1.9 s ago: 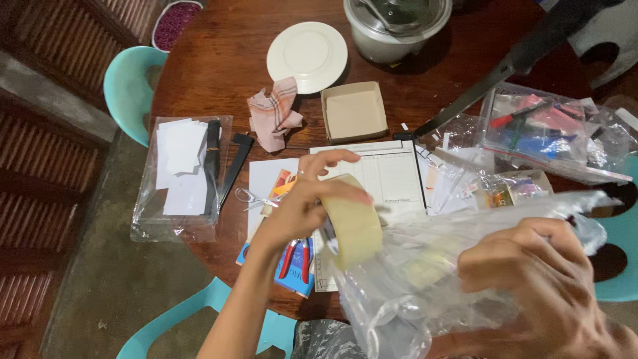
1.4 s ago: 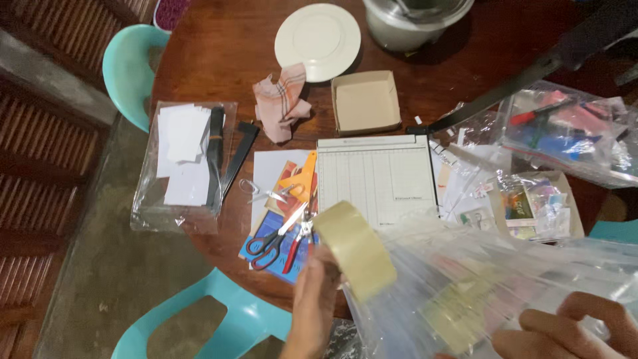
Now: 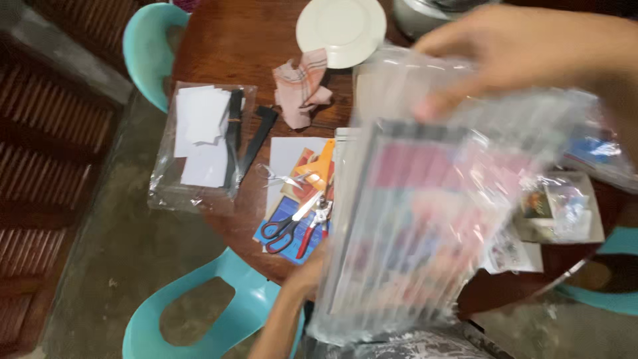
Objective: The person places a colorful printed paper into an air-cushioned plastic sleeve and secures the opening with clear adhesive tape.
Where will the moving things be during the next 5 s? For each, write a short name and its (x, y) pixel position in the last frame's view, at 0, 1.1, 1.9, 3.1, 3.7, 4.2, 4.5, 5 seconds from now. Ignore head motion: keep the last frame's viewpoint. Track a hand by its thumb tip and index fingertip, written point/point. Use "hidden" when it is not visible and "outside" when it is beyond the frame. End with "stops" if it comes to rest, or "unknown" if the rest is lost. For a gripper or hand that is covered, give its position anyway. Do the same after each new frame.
roll of clear packing tape: hidden (339, 330) (367, 277) (386, 201) (403, 245) (410, 236) (354, 209) (357, 205)
air-cushioned plastic sleeve with colorful print: (429, 199) (388, 210) (383, 212) (397, 229) (418, 242) stops
left hand: (353, 245)/(364, 240) outside (358, 329)/(369, 305) (378, 231)/(393, 219) (413, 284)/(416, 249) (430, 199)/(448, 195) (379, 183)/(386, 173) (367, 203)/(373, 181)
right hand: (430, 123)/(416, 91) (366, 125)/(364, 92) (363, 273)/(360, 234) (420, 304)/(477, 305) (421, 235)/(447, 205) (426, 250)/(437, 228) (420, 233)/(431, 209) (417, 227)/(427, 202)

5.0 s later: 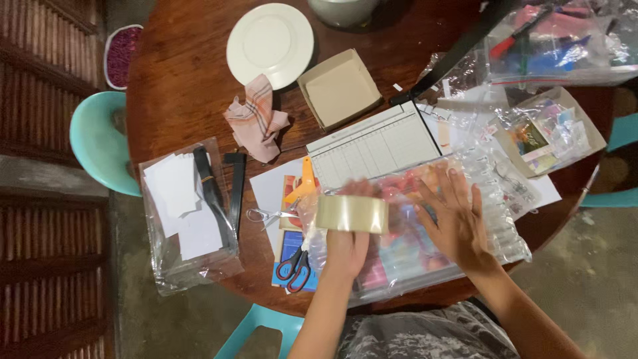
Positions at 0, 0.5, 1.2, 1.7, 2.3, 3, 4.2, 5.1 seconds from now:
roll of clear packing tape: (352, 214) (351, 193) (363, 205) (417, 175) (383, 182) (344, 206) (251, 230) (245, 202)
air-cushioned plastic sleeve with colorful print: (417, 227) (417, 227) (417, 227) (406, 221) (404, 214) (400, 211) (386, 213) (285, 289)
left hand: (360, 209)/(357, 185) (338, 209)/(308, 209) (342, 234)/(334, 193) (329, 230)/(327, 213) (377, 251)/(364, 216) (330, 214)/(323, 191) (236, 238)/(222, 218) (251, 193)/(235, 167)
right hand: (418, 209)/(418, 181) (414, 215)/(421, 181) (367, 228)/(374, 167) (426, 178)/(419, 149) (393, 186)/(387, 151) (400, 195)/(389, 168) (330, 221)/(325, 181) (300, 257)/(275, 207)

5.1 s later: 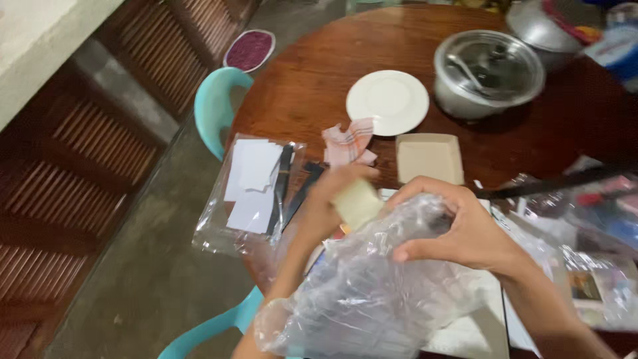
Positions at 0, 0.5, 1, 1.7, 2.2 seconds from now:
roll of clear packing tape: (357, 202) (481, 235) (453, 201) (487, 326) outside
air-cushioned plastic sleeve with colorful print: (369, 284) (454, 324) outside (426, 317) (340, 282)
left hand: (364, 198)/(366, 172) (453, 252)/(464, 209) (541, 347)/(553, 271) (310, 178)/(315, 154) (254, 190)/(256, 176)
right hand: (403, 264)/(398, 216) (501, 317)/(525, 271) (495, 287)/(473, 275) outside/(494, 322) outside

